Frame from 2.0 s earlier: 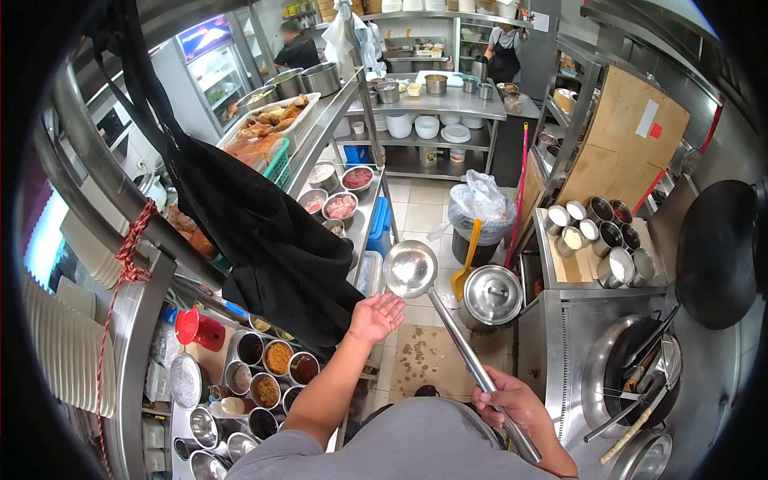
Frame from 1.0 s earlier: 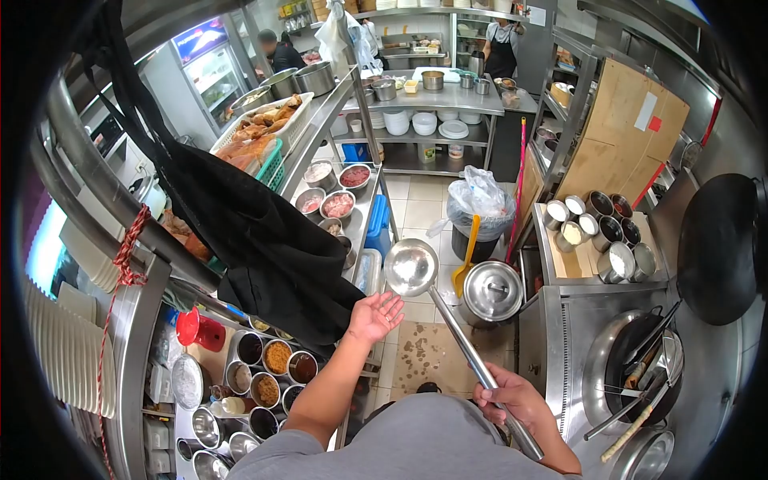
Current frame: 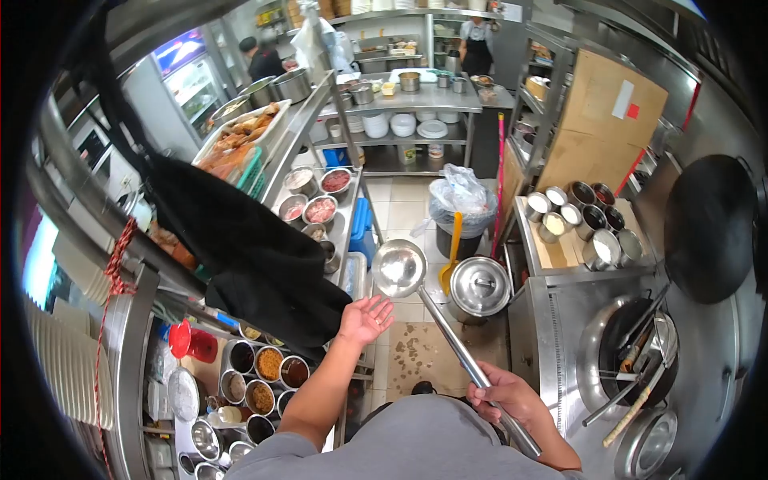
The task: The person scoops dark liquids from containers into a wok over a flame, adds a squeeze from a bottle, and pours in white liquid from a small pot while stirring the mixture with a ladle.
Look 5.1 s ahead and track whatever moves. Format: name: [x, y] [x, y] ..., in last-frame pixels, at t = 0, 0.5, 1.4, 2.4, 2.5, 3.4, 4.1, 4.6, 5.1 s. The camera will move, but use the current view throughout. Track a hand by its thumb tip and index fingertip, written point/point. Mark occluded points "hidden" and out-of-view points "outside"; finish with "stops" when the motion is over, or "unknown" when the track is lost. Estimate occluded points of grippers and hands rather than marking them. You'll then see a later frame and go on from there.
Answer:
long-handled steel ladle: [444, 325] [526, 367] hidden hidden hidden hidden hidden hidden hidden
left hand: [368, 298]/[381, 296] [446, 313]/[454, 316] outside unknown
right hand: [477, 396]/[465, 368] [520, 441]/[516, 415] unknown

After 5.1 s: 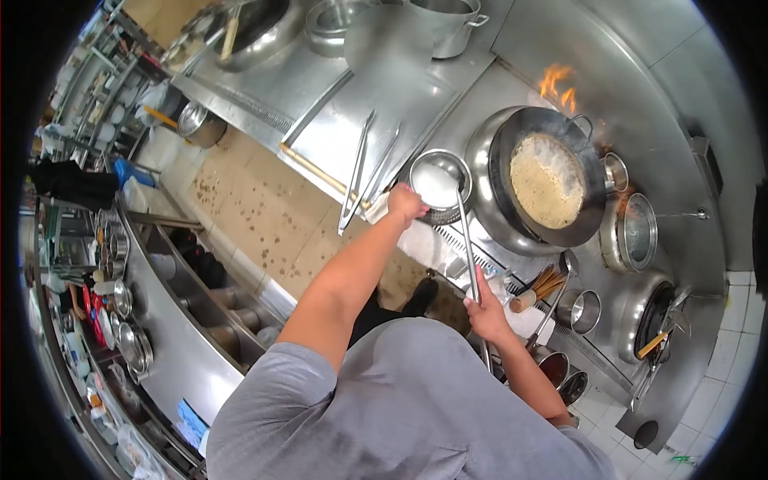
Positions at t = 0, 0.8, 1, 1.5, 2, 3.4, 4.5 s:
long-handled steel ladle: [466, 230] [470, 245] [471, 247] [488, 249] [487, 230] [484, 245] [462, 234]
left hand: [419, 196]/[414, 192] [423, 203]/[416, 191] [425, 204]/[416, 191] [424, 202]/[417, 198] [427, 201]/[425, 201] [418, 200]/[420, 200] [423, 205]/[427, 209]
right hand: [467, 302]/[479, 271] [473, 317]/[483, 276] [473, 318]/[483, 276] [501, 303]/[495, 274] [490, 303]/[497, 266] [503, 296]/[480, 285] [465, 300]/[471, 285]

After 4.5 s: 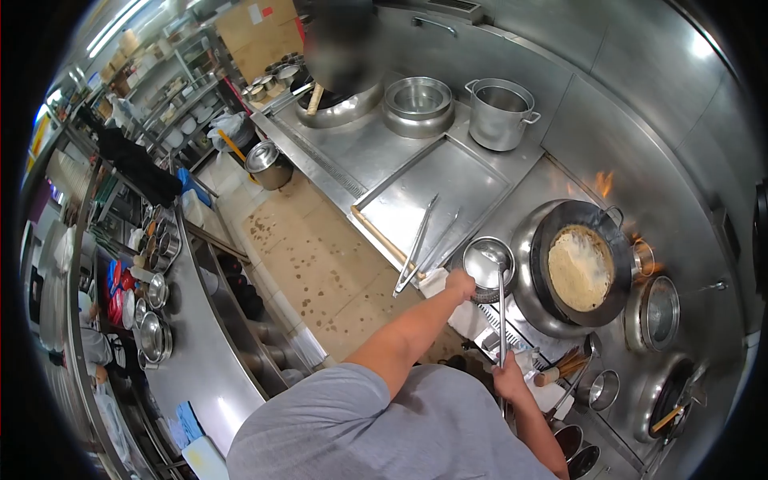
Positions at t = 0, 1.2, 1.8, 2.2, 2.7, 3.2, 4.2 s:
long-handled steel ladle: [502, 310] [510, 314] [495, 311] [480, 311] [478, 314] [479, 318] [526, 319]
right hand: [496, 366]/[503, 354] [504, 364]/[492, 352] [472, 359]/[484, 347] [454, 363]/[466, 360] [451, 368]/[462, 365] [448, 372]/[455, 367] [515, 373]/[509, 361]

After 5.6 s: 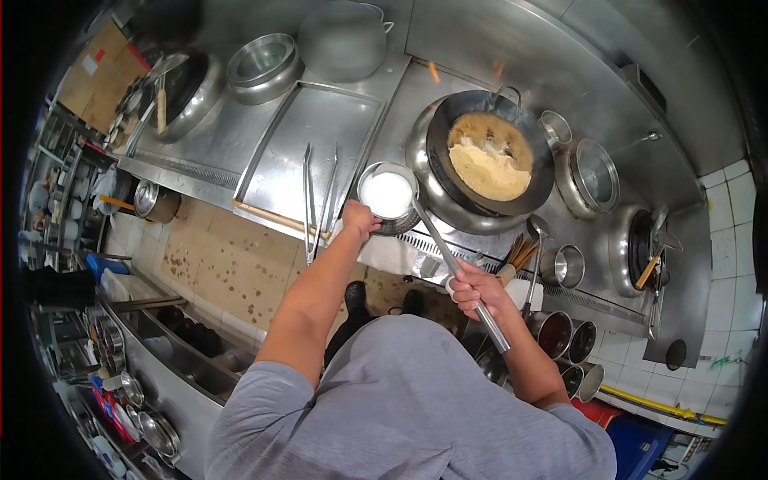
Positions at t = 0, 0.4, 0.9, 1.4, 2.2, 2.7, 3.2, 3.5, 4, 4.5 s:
long-handled steel ladle: [439, 240] [438, 242] [429, 246] [436, 235] [437, 241] [451, 230] [464, 208] [443, 234] [446, 235] [551, 239]
left hand: [367, 210]/[364, 203] [366, 209]/[363, 201] [367, 208]/[364, 202] [372, 208]/[366, 205] [371, 207]/[367, 208] [371, 207]/[367, 209] [371, 208]/[368, 210] [372, 208]/[368, 209] [375, 230]/[373, 227] [427, 233]/[425, 226]
right hand: [459, 272]/[451, 260] [460, 272]/[454, 262] [442, 296]/[442, 266] [446, 287]/[451, 253] [460, 274]/[448, 258] [478, 272]/[466, 254] [485, 280]/[480, 245] [459, 297]/[459, 257] [462, 304]/[461, 270] [547, 299]/[551, 272]

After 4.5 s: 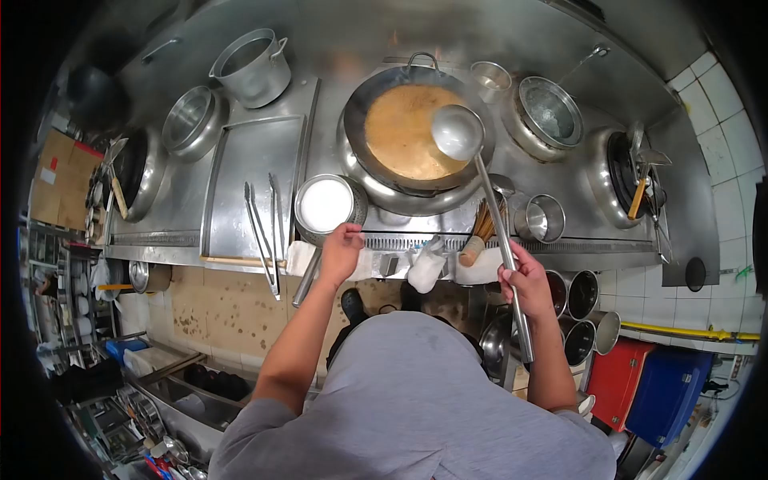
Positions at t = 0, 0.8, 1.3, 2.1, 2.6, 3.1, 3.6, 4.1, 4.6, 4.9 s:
long-handled steel ladle: [492, 204] [466, 213] [433, 204] [562, 203] [538, 184] [371, 248] [366, 254] [411, 215] [476, 160] [476, 186]
left hand: [362, 237]/[360, 230] [417, 229]/[416, 191] [412, 232]/[413, 193] [424, 231]/[419, 192] [363, 235]/[358, 222] [311, 238]/[304, 234] [317, 242]/[312, 237] [329, 243]/[325, 232] [423, 220]/[415, 186] [425, 231]/[419, 192]
right hand: [503, 274]/[504, 240] [477, 261]/[474, 238] [441, 219]/[438, 212] [563, 228]/[561, 212] [532, 257]/[543, 225] [392, 299]/[387, 266] [387, 292]/[380, 265] [472, 267]/[446, 244] [473, 209]/[481, 182] [491, 196]/[478, 183]

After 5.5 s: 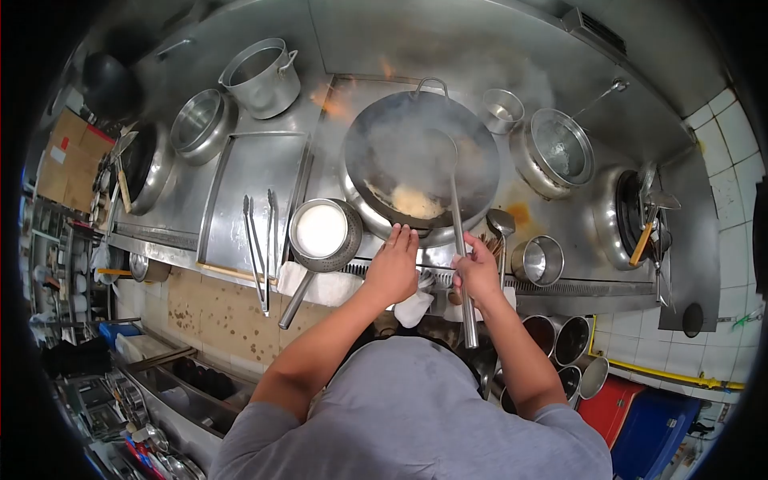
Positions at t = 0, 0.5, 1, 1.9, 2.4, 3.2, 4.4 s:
long-handled steel ladle: [457, 221] [452, 223] [455, 216] [464, 198] [462, 225] [468, 197] [451, 214]
right hand: [459, 255]/[461, 238] [474, 244]/[466, 231] [471, 246]/[469, 227] [468, 243]/[475, 215] [466, 258]/[470, 233] [474, 247]/[480, 212] [483, 233]/[472, 220]

